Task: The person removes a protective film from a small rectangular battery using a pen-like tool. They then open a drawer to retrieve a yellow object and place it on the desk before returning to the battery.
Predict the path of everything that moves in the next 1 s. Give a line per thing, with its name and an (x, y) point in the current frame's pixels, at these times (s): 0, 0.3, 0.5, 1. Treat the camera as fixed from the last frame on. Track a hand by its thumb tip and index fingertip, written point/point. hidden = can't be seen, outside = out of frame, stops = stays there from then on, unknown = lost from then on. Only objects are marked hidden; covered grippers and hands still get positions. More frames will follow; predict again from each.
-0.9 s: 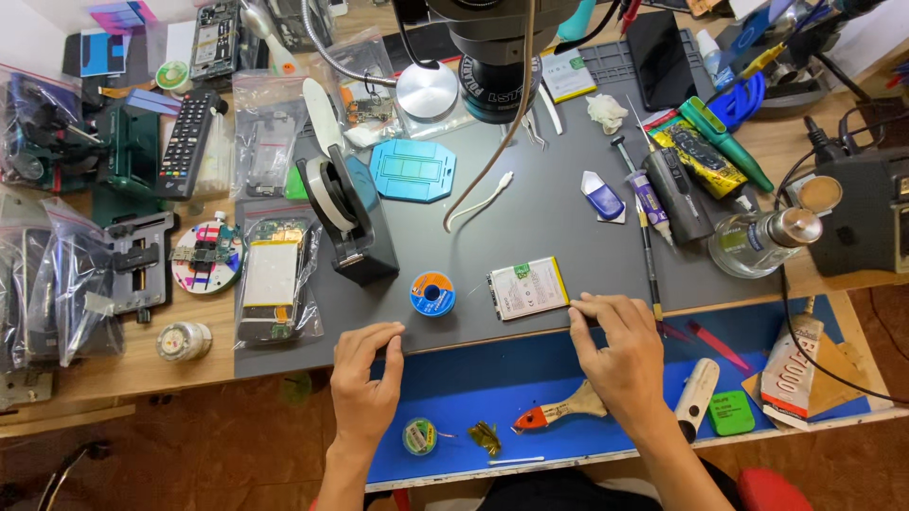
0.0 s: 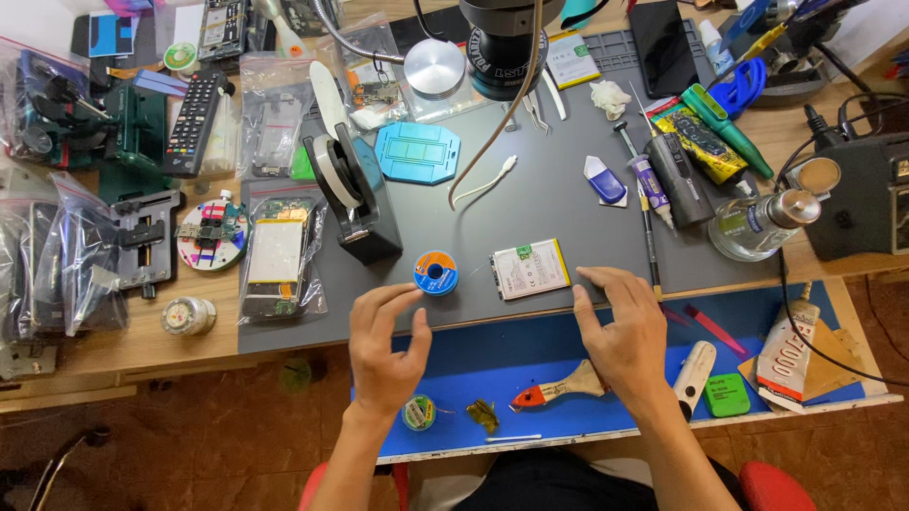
blue solder wire spool with orange label: (436, 273) (440, 277) (444, 280) (451, 288)
left hand: (420, 311)/(421, 293) (480, 283)/(471, 258) (469, 275)/(468, 263) (468, 278)/(472, 274)
right hand: (579, 289)/(581, 273) (602, 296)/(603, 279) (753, 290)/(764, 279) outside

